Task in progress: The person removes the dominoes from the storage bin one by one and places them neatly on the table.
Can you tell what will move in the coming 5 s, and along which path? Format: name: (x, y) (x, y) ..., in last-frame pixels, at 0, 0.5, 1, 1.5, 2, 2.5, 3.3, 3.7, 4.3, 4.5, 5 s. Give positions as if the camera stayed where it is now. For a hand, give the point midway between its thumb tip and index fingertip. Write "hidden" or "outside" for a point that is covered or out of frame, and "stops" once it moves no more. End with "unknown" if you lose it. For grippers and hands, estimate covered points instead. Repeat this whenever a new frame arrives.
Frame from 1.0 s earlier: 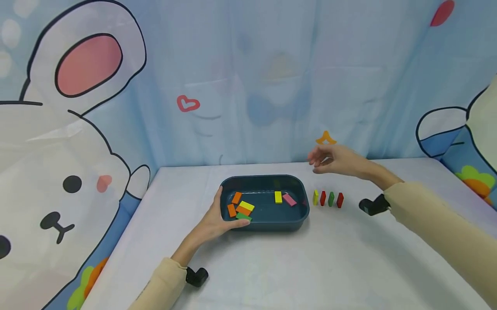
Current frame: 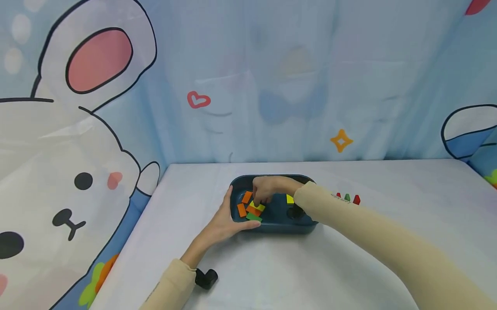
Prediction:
yellow domino: (257, 206) (254, 209) (253, 214) (251, 214) (251, 214) (251, 212) (261, 208) (283, 198) (341, 199) (338, 209) (333, 216)
right hand: (268, 203) (266, 205) (265, 211) (265, 213) (263, 213) (262, 211) (271, 208) (294, 198) (351, 197) (350, 208) (345, 215)

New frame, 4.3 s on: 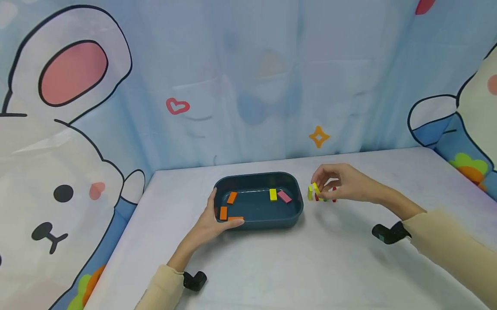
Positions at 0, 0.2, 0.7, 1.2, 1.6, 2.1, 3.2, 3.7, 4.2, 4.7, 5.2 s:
yellow domino: (317, 191) (316, 201) (312, 209) (313, 208) (313, 208) (313, 208) (313, 208) (313, 208) hidden hidden hidden
right hand: (327, 189) (328, 200) (324, 207) (324, 206) (325, 206) (324, 206) (334, 197) (284, 184) (251, 206) (245, 213) (246, 218)

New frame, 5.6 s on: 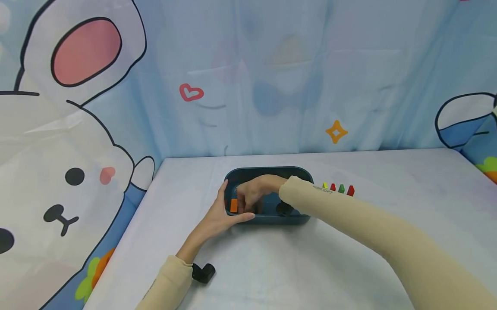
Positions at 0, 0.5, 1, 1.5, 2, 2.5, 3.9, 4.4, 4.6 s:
right hand: (259, 215) (262, 214) (261, 211) (258, 216) (265, 213) (268, 213) (349, 198) (358, 204) (353, 205)

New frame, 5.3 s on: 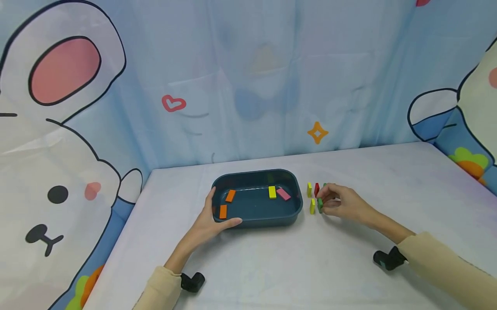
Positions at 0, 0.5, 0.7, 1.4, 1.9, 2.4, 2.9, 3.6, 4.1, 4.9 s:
yellow domino: (272, 192) (272, 192) (272, 192) (272, 192) (272, 192) (272, 192) (272, 192) (264, 198) (261, 201) (261, 203)
right hand: (331, 203) (331, 204) (331, 204) (335, 207) (342, 183) (293, 173) (285, 188) (269, 197) stops

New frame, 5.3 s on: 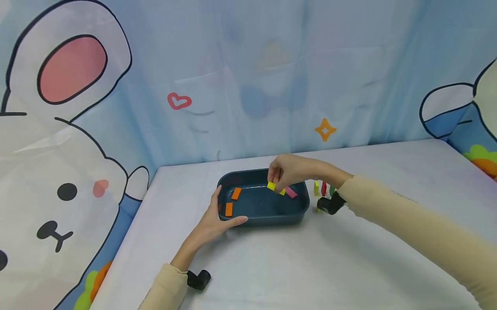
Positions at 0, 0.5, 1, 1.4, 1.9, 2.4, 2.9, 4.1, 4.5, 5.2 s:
yellow domino: (276, 189) (342, 196) (340, 203) stops
right hand: (287, 188) (350, 192) (350, 201) (348, 203) (348, 203) (349, 205) (359, 193) (290, 185) (291, 183) (295, 190)

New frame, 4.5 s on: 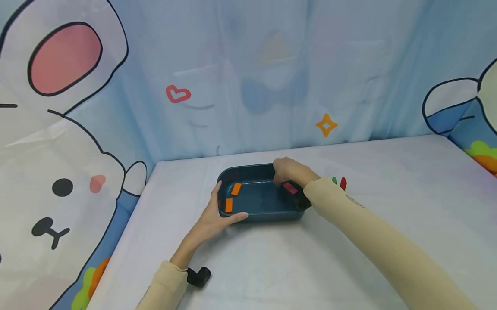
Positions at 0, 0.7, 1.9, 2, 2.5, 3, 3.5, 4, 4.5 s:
pink domino: (290, 188) (291, 192) (283, 184) (282, 183) (331, 190) (357, 200) (349, 200) stops
right hand: (292, 179) (295, 186) (290, 183) (291, 181) (340, 188) (364, 197) (357, 197) stops

